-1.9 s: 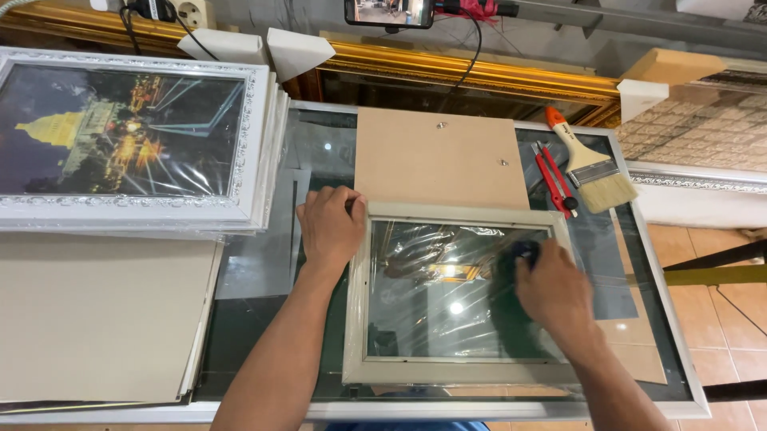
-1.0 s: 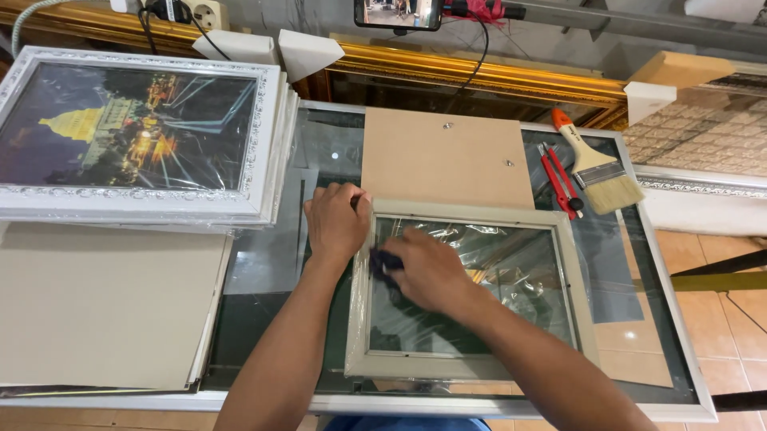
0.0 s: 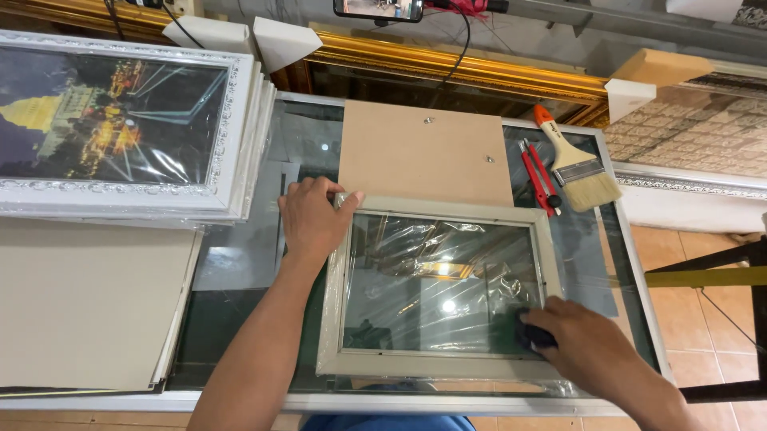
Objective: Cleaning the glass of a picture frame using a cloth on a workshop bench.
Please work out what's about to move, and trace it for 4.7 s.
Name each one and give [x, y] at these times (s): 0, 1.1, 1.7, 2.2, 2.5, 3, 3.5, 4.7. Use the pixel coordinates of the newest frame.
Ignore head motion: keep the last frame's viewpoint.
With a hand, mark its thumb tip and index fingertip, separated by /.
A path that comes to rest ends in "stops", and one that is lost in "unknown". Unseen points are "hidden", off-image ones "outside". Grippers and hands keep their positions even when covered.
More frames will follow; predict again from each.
dark navy cleaning cloth: [537, 336] [507, 301] [509, 259] [357, 226] [499, 239] [356, 219] [374, 326] [429, 275]
left hand: [358, 196]/[339, 198] [359, 196]/[339, 196] [358, 195]/[338, 195] [358, 195]/[340, 195] [355, 193]/[339, 195] [342, 189]/[338, 192] [340, 184]/[326, 168] [417, 257]/[445, 230]
right hand: [545, 349]/[527, 322] [518, 315]/[493, 290] [503, 269]/[514, 250] [356, 239]/[371, 223] [497, 248]/[511, 238] [363, 231]/[366, 210] [390, 335]/[363, 309] [438, 283]/[446, 257]

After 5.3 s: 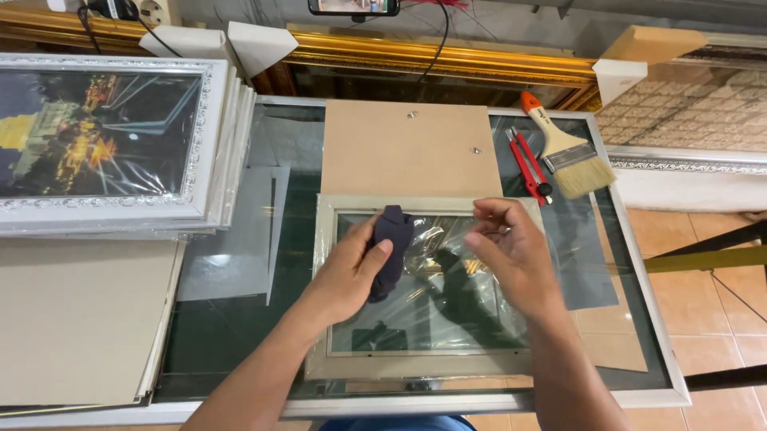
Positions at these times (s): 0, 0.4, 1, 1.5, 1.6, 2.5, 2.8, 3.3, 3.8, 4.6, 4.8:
dark navy cleaning cloth: [389, 249] [351, 248] [503, 284] [366, 290] [399, 288] [372, 282] [498, 284] [353, 286] [507, 293] [492, 299] [459, 297]
left hand: [389, 241]/[389, 215] [354, 234]/[334, 221] [518, 248]/[500, 239] [367, 242]/[352, 237] [409, 238]/[393, 234] [376, 234]/[361, 227] [511, 237]/[499, 229] [354, 240]/[336, 236] [523, 246]/[511, 242] [511, 254]/[498, 247] [480, 255]/[465, 250]
right hand: [465, 239]/[476, 202] [520, 225]/[528, 207] [527, 230]/[523, 205] stops

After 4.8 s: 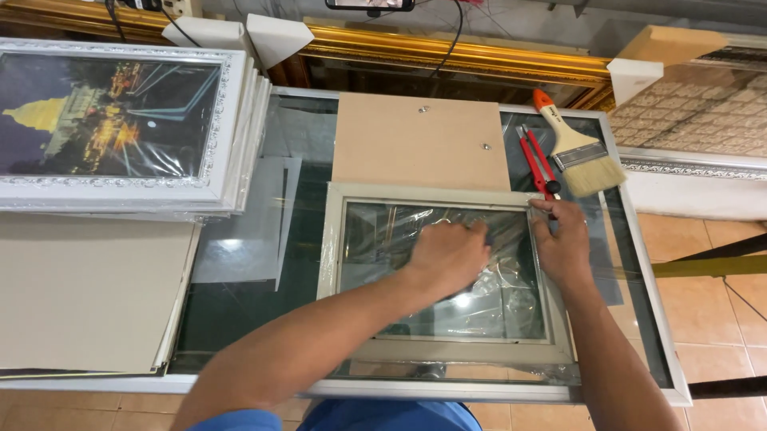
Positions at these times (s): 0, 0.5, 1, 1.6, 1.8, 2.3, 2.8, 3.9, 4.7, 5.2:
dark navy cleaning cloth: [461, 287] [402, 271] [516, 269] [532, 287] [523, 238] [501, 226] [389, 223] [356, 294] [347, 294] [475, 246]
left hand: [484, 247]/[469, 242] [416, 229]/[401, 231] [528, 225]/[521, 232] [542, 277]/[532, 247] [528, 217]/[513, 215] [340, 178]/[328, 179] [347, 184]/[333, 184] stops
right hand: [534, 223]/[532, 203] [536, 222]/[531, 203] [536, 222]/[531, 199] [549, 213]/[547, 190] [550, 232]/[530, 197] [493, 235]/[512, 222] [395, 228]/[397, 214] [370, 310]/[360, 300] [354, 304]/[345, 281] [470, 258]/[487, 241]

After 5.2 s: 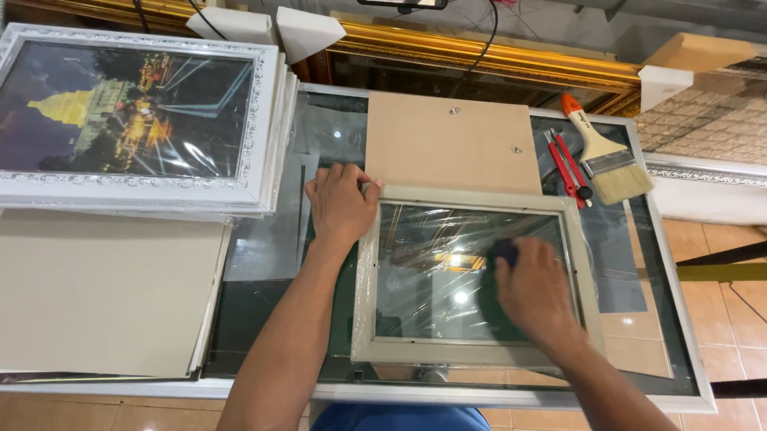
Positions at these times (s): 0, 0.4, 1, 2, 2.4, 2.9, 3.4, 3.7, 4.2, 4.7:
dark navy cleaning cloth: [505, 253] [435, 242] [385, 226] [480, 239] [436, 220] [399, 311] [480, 247] [387, 216] [504, 227] [393, 250]
right hand: [500, 264]/[517, 248] [431, 251]/[446, 234] [384, 239]/[397, 220] [477, 246]/[486, 233] [434, 228]/[445, 215] [413, 328]/[398, 308] [480, 256]/[486, 238] [387, 227]/[395, 208] [501, 237]/[509, 219] [400, 260]/[392, 243]

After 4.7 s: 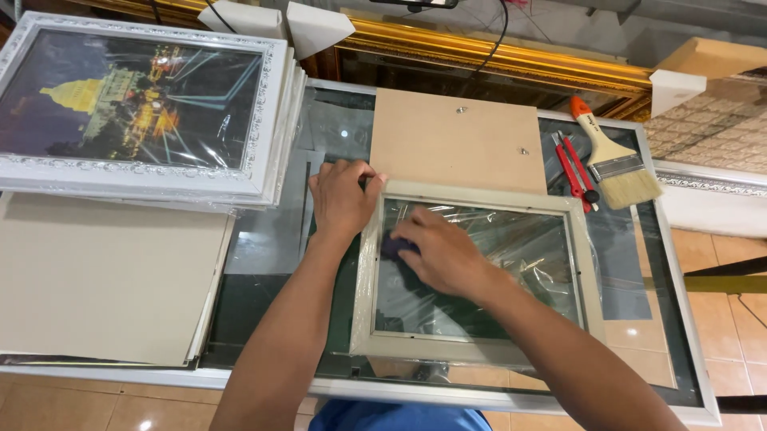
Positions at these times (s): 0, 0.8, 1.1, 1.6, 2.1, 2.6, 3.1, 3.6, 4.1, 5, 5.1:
dark navy cleaning cloth: [397, 247] [383, 231] [540, 243] [486, 274] [533, 235] [427, 227] [447, 231] [526, 230] [402, 217] [461, 253] [518, 249]
right hand: [403, 256]/[396, 239] [393, 239]/[388, 224] [535, 237]/[534, 225] [492, 287]/[482, 273] [528, 246]/[540, 228] [430, 245]/[432, 215] [448, 243]/[453, 222] [521, 242]/[533, 224] [404, 233]/[411, 211] [463, 266]/[468, 246] [515, 261]/[527, 244]

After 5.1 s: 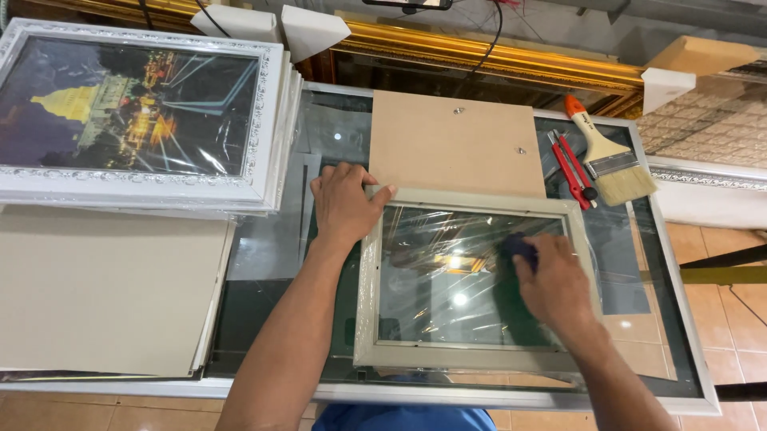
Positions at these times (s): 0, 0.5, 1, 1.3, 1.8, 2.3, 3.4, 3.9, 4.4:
dark navy cleaning cloth: [520, 249] [388, 219] [516, 228] [398, 226] [496, 229] [460, 221] [491, 225] [405, 288] [514, 279]
left hand: [391, 191]/[373, 190] [393, 191]/[373, 188] [391, 191]/[372, 188] [392, 190]/[373, 188] [390, 190]/[371, 188] [388, 190]/[371, 188] [387, 190]/[371, 190] [391, 192]/[372, 190] [391, 182]/[380, 169]
right hand: [518, 261]/[529, 244] [386, 234]/[396, 213] [511, 239]/[526, 219] [402, 243]/[406, 217] [495, 243]/[503, 221] [460, 233]/[465, 211] [489, 238]/[500, 216] [415, 302]/[400, 285] [516, 289]/[511, 257]

